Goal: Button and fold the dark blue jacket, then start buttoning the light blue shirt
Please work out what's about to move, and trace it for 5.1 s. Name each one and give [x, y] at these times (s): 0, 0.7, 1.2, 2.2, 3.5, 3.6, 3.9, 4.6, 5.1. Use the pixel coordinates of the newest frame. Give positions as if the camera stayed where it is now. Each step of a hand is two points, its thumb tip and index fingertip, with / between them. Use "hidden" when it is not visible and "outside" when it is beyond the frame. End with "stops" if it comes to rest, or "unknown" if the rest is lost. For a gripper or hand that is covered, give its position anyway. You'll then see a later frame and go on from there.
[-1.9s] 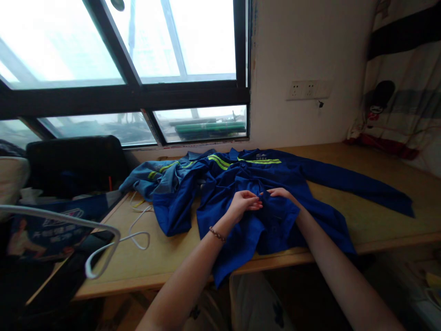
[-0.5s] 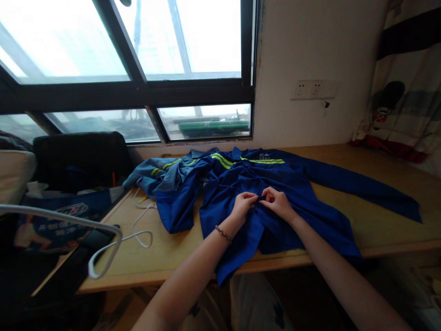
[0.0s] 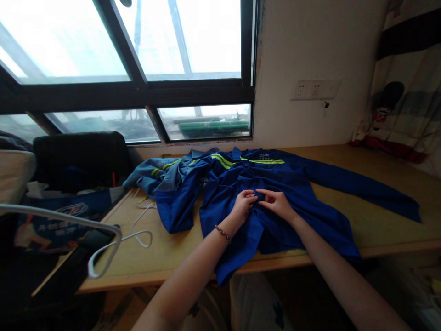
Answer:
left hand: [259, 198]/[254, 193] [257, 198]/[254, 194] [260, 207]/[254, 208] [261, 224]/[257, 227] [267, 203]/[264, 200] [267, 203]/[265, 200] [268, 203]/[267, 200] [268, 203]/[264, 202] [268, 206]/[261, 197]
right hand: [260, 203]/[257, 192] [257, 227]/[258, 219] [254, 240]/[258, 219] [294, 191]/[290, 192] [278, 198]/[272, 198] [279, 198]/[272, 198] [274, 202]/[271, 204] [269, 206]/[271, 205] [269, 206]/[266, 199]

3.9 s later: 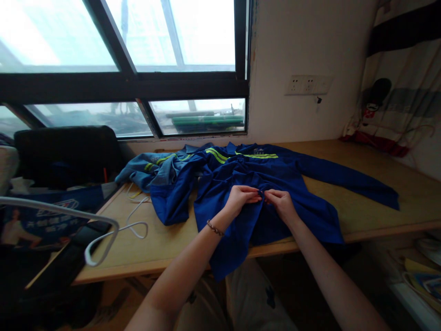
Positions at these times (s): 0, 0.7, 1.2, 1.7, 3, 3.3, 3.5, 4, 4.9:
dark blue jacket: [257, 188] [258, 189] [257, 189] [258, 189] hidden [288, 220] [281, 220] [278, 214] [275, 215]

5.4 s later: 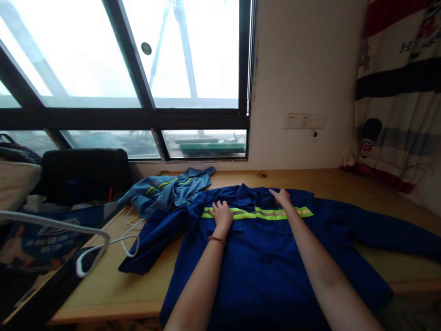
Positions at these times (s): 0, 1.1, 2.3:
dark blue jacket: [269, 252] [266, 243] [266, 243]
left hand: [227, 209]/[227, 204] [232, 183]/[232, 181] [237, 177]/[237, 175]
right hand: [272, 192]/[276, 192] [283, 181]/[286, 182] [281, 174]/[278, 171]

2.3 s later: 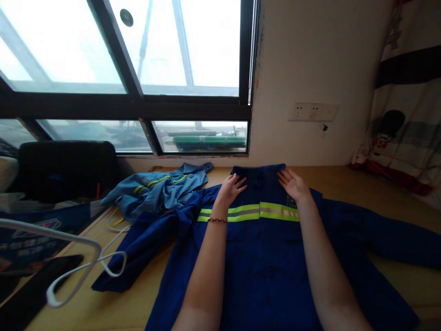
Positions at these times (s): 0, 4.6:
dark blue jacket: [269, 256] [263, 269]
left hand: [236, 176]/[237, 174] [153, 225]/[129, 225]

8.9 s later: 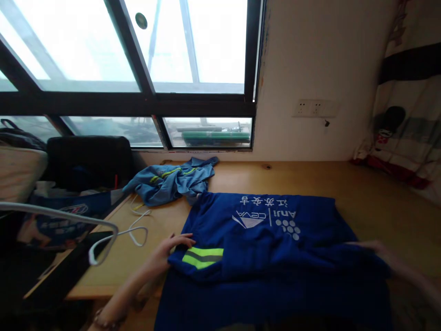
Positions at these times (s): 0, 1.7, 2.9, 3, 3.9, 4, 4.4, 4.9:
dark blue jacket: [272, 246] [284, 234] [282, 226] stops
left hand: [185, 253]/[193, 242] [217, 274]/[239, 256] [250, 221]/[249, 227] [248, 224]/[249, 216] [277, 250]/[270, 223] [276, 248]/[269, 225] [256, 225]/[253, 218] [252, 224]/[250, 217]

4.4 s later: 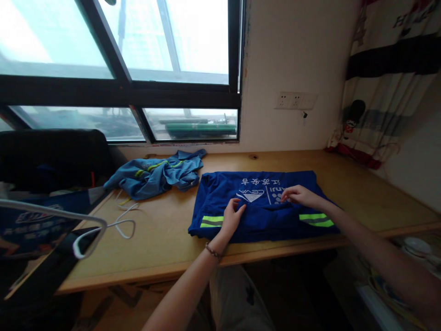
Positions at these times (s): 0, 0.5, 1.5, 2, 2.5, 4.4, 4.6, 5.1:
dark blue jacket: [265, 206] [265, 206] [265, 206] [267, 204] [283, 198] [330, 185] [324, 184] [324, 184]
light blue shirt: [157, 174] [157, 174] [157, 174] [157, 174] [157, 174] [157, 174] [157, 174] [170, 178]
left hand: [244, 205]/[241, 200] [240, 205]/[239, 199] [224, 224]/[222, 209] [217, 243]/[226, 226] [233, 204]/[230, 198] [240, 207]/[240, 200] [218, 195]/[215, 185] [209, 196]/[213, 196]
right hand: [287, 198]/[283, 201] [290, 204]/[289, 200] [316, 212]/[312, 199] [316, 217]/[309, 202] [291, 224]/[287, 211] [311, 192]/[313, 189] [276, 209]/[276, 200] [264, 217]/[263, 212]

